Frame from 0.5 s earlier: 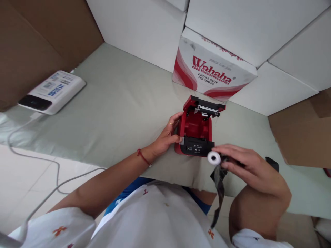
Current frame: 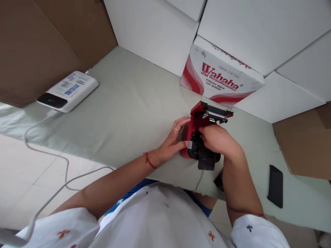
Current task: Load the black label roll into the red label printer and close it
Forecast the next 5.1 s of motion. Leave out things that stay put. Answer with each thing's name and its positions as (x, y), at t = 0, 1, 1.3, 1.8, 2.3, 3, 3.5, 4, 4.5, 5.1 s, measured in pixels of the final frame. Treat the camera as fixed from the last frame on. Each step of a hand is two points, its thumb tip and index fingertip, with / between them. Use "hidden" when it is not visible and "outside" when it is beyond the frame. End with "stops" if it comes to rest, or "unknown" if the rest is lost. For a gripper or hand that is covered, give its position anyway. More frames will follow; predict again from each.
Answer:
red label printer with black lid: (199, 127) (207, 137) (209, 137) (208, 137) (205, 136) (204, 132) stops
black label roll: (206, 156) (209, 154) (209, 153) (209, 153) (209, 153) (206, 152) (232, 141) (214, 175) stops
black label roll: (219, 181) (219, 181) (219, 181) (219, 181) (219, 181) (219, 181) (219, 181) (219, 181) (236, 181) (207, 140)
left hand: (189, 144)/(191, 120) (189, 160)/(196, 138) (187, 148)/(198, 132) (189, 143)/(196, 132) (193, 143)/(187, 113) (190, 143)/(191, 119) (190, 144)/(192, 119) (189, 141)/(190, 120) (176, 132)/(174, 131) (179, 159)/(185, 156)
right hand: (205, 137)/(200, 138) (220, 155)/(214, 142) (221, 155)/(213, 142) (222, 155)/(213, 145) (219, 174)/(202, 161) (205, 136)/(199, 132) (232, 146)/(233, 137) (224, 156)/(220, 151) (234, 177)/(228, 170) (205, 136)/(201, 135)

